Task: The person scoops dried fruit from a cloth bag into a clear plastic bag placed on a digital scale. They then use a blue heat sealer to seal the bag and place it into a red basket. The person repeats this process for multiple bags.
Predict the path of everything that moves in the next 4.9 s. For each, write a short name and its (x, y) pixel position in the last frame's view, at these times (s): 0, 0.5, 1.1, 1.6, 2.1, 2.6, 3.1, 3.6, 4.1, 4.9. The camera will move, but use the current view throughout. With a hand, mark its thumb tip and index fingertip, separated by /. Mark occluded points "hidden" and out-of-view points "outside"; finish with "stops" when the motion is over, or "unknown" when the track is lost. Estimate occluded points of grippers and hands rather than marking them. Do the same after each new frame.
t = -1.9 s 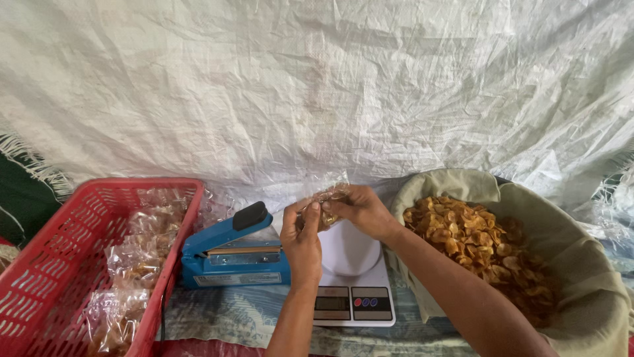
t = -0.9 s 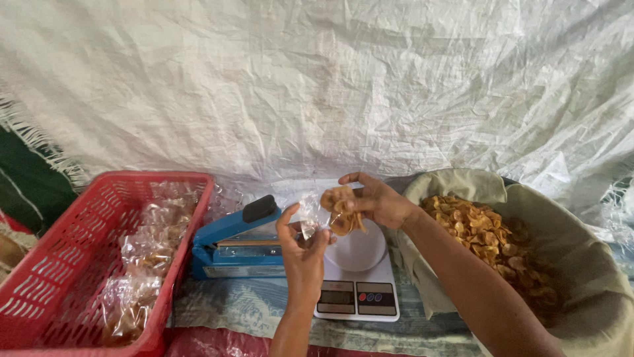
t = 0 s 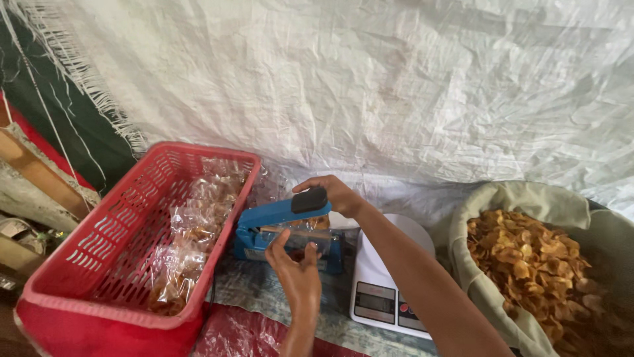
right hand: (305, 202)/(296, 192) (307, 161)/(300, 158) (287, 215)/(272, 200) (295, 219)/(282, 207) (300, 221)/(285, 210) (303, 225)/(289, 213) stops

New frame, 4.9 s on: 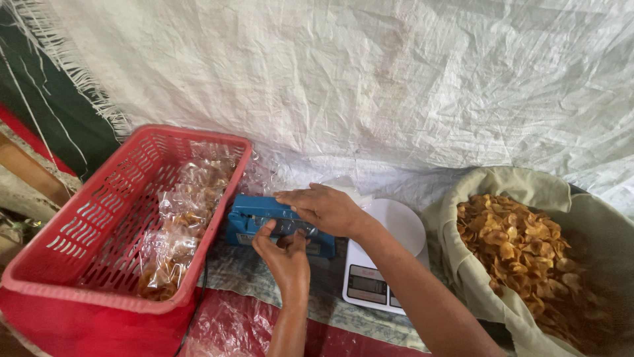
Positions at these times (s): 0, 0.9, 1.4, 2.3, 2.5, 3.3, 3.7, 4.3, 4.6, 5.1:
clear packet of dried fruit: (293, 227) (295, 227) (302, 218) (386, 215) (387, 214) (385, 193) (385, 193) (356, 200) (270, 196) (193, 204)
left hand: (301, 232)/(278, 222) (302, 234)/(278, 224) (313, 229)/(286, 214) (377, 201)/(372, 192) (368, 196)/(367, 192) (373, 196)/(369, 186) (368, 190)/(370, 187) (338, 188)/(341, 188) (220, 200)/(199, 181) (166, 217)/(164, 209)
right hand: (294, 212)/(280, 200) (292, 209)/(279, 199) (333, 179)/(321, 162) (391, 194)/(395, 184) (384, 216)/(378, 195) (384, 195)/(380, 176) (380, 189)/(379, 184) (371, 188)/(365, 179) (299, 164)/(296, 160) (219, 187)/(218, 185)

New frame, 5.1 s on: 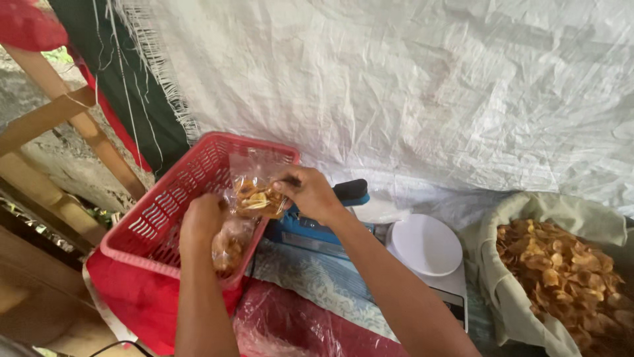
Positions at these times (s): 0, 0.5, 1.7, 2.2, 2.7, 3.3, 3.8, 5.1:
clear packet of dried fruit: (259, 192) (216, 217) (228, 244) (228, 244) (228, 244) (228, 244) hidden hidden
clear plastic bag: hidden hidden hidden hidden (457, 186) (463, 213) (463, 224) (470, 220)
left hand: (221, 210)/(221, 203) (193, 193)/(196, 182) (394, 158)/(401, 150) (427, 178)/(430, 171) (447, 197)/(449, 198) (453, 193)/(448, 197) (451, 204)/(445, 213) (464, 214)/(458, 218)
right hand: (274, 185)/(273, 183) (237, 212)/(237, 205) (394, 227)/(381, 221) (399, 213)/(394, 195) (504, 177)/(501, 179) (497, 203)/(493, 210) (464, 217)/(467, 206) (485, 215)/(489, 222)

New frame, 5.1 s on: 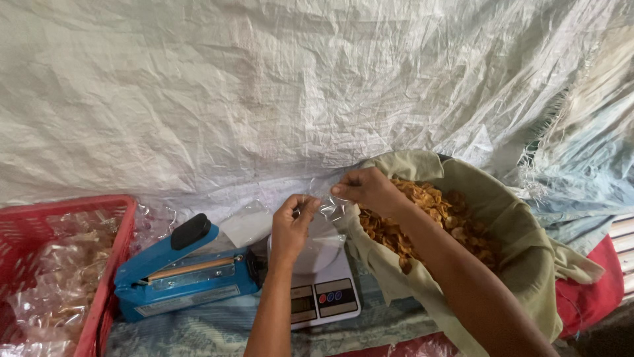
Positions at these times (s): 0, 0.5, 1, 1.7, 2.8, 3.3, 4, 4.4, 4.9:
clear plastic bag: (327, 203) (321, 209) (320, 215) (320, 202) (339, 212) (335, 210) (323, 200) (333, 197) (338, 205)
dried fruit slices: hidden hidden hidden hidden hidden (420, 191) (332, 206) (330, 206) (348, 224)
left hand: (318, 202)/(316, 206) (319, 203)/(312, 204) (307, 215)/(312, 207) (315, 221)/(327, 204) (322, 218)/(329, 212) (321, 220)/(328, 210) (310, 205)/(291, 181) (333, 220)/(333, 208) (340, 216)/(342, 206)
right hand: (337, 193)/(343, 197) (324, 206)/(331, 203) (330, 203)/(325, 207) (341, 211)/(327, 195) (458, 223)/(460, 228) (427, 194)/(429, 190) (336, 201)/(331, 205) (350, 177)/(335, 173) (410, 180)/(408, 177)

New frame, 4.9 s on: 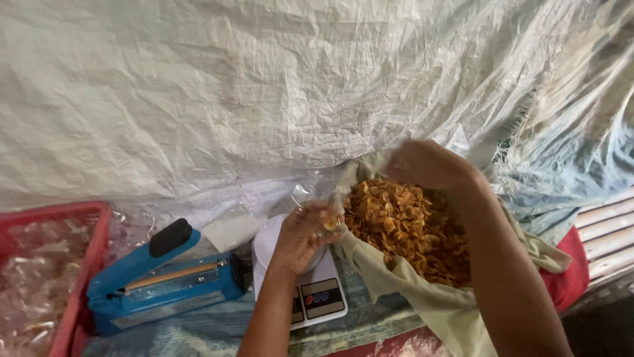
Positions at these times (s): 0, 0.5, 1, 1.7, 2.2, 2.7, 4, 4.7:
right hand: (388, 175)/(386, 173) (426, 228)/(425, 226) (409, 179)/(412, 180) (335, 191)/(329, 189) (376, 164)/(376, 172) (406, 189)/(406, 191) (393, 207)/(396, 205) (387, 190)/(394, 187)

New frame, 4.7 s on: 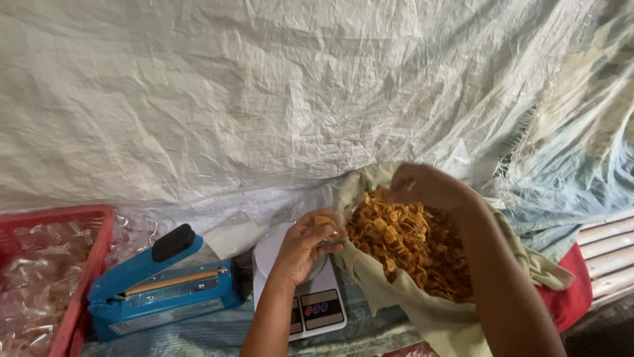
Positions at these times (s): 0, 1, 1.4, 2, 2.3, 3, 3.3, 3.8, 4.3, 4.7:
left hand: (329, 225)/(331, 212) (321, 226)/(323, 210) (312, 218)/(316, 209) (317, 219)/(318, 208) (322, 222)/(323, 214) (328, 225)/(327, 213) (327, 229)/(328, 214) (325, 227)/(321, 211) (328, 228)/(325, 213) (334, 232)/(331, 215)
right hand: (388, 201)/(395, 199) (329, 179)/(318, 176) (358, 168)/(355, 164) (379, 217)/(378, 217) (386, 177)/(385, 174) (341, 186)/(328, 176) (346, 170)/(340, 168) (378, 206)/(382, 207) (365, 203)/(364, 205) (360, 186)/(363, 183)

